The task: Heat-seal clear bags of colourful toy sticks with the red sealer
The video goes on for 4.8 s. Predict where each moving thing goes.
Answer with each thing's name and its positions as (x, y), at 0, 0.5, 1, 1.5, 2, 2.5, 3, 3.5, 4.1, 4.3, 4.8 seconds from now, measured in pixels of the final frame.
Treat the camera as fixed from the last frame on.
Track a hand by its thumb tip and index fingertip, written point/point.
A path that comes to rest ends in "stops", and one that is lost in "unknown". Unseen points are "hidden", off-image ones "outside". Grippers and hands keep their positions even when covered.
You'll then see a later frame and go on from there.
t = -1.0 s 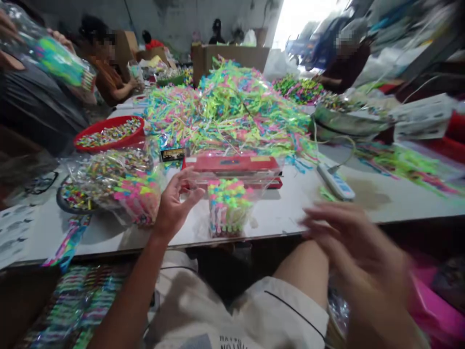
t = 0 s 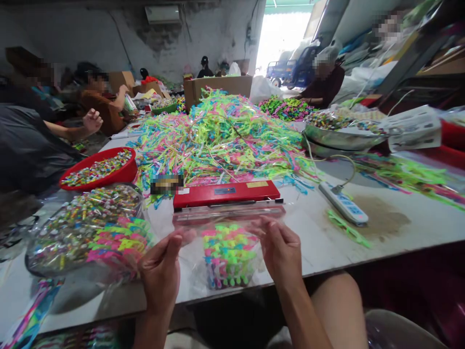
clear bag of mostly green toy sticks: (227, 254) (250, 292) (246, 289) (244, 283) (244, 283) (240, 266) (240, 259) stops
left hand: (177, 239)/(178, 236) (204, 229)/(206, 232) (206, 228)/(206, 236) (203, 217)/(205, 225) (205, 234)/(205, 246) (205, 218)/(206, 228) (206, 197)/(207, 198) (206, 195)/(202, 199) (208, 192)/(201, 197) (208, 190)/(203, 195) (219, 211)/(203, 201)
right hand: (271, 226)/(261, 223) (272, 223)/(265, 230) (259, 223)/(259, 236) (256, 212)/(254, 225) (256, 225)/(255, 233) (255, 213)/(254, 221) (250, 195)/(247, 192) (247, 193)/(248, 196) (242, 190)/(246, 194) (242, 190)/(249, 194) (245, 210)/(252, 200)

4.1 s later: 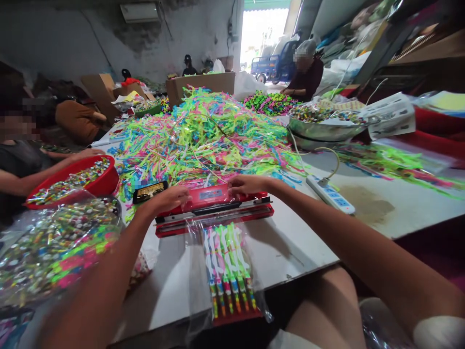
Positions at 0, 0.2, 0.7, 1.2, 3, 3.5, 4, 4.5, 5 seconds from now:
clear bag of mostly green toy sticks: (228, 269) (228, 269) (228, 269) (228, 269) (228, 269) (230, 269) outside hidden hidden
left hand: (192, 198)/(185, 203) (192, 195)/(186, 201) (204, 217)/(186, 208) (204, 223)/(202, 205) unknown
right hand: (227, 192)/(232, 195) (227, 193)/(235, 195) (231, 213)/(238, 201) (234, 208)/(243, 205) outside (235, 277)/(241, 272) outside unknown

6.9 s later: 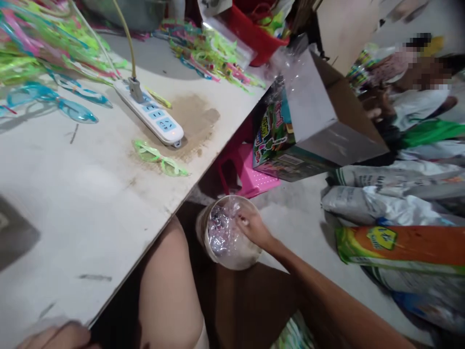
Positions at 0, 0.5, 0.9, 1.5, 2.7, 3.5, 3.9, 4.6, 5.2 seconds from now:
right hand: (237, 217)/(234, 220) (235, 236)/(227, 233) unknown

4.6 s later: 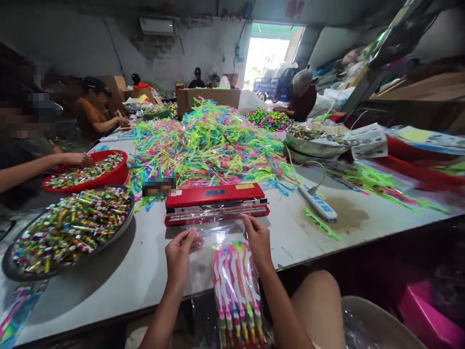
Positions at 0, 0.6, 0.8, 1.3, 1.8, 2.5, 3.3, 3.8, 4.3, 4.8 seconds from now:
clear bag of mostly pink toy sticks: (235, 289) (233, 282) (231, 279) (230, 275) (230, 262) (234, 245) stops
left hand: (196, 230)/(195, 232) (195, 224)/(193, 228) (194, 221)/(193, 226) (197, 228)/(197, 237) (193, 221)/(191, 233) (227, 194)/(219, 198) (219, 193)/(211, 196) (208, 200)/(208, 200) (208, 198)/(207, 199) (213, 200)/(205, 200)
right hand: (245, 216)/(239, 219) (244, 212)/(242, 225) (242, 214)/(240, 227) (242, 218)/(240, 230) (248, 213)/(248, 221) (239, 199)/(235, 201) (232, 192)/(232, 194) (231, 185)/(235, 190) unknown

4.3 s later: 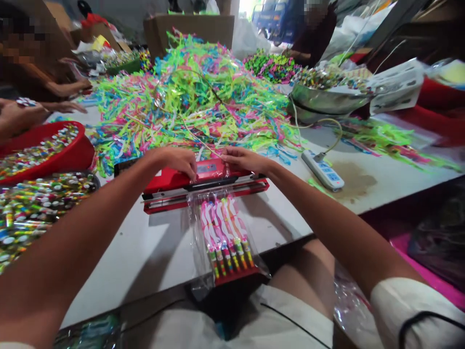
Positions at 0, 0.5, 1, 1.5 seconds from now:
left hand: (192, 178)/(192, 180) (199, 181)/(189, 180) (184, 172)/(183, 174) (182, 180)/(175, 183)

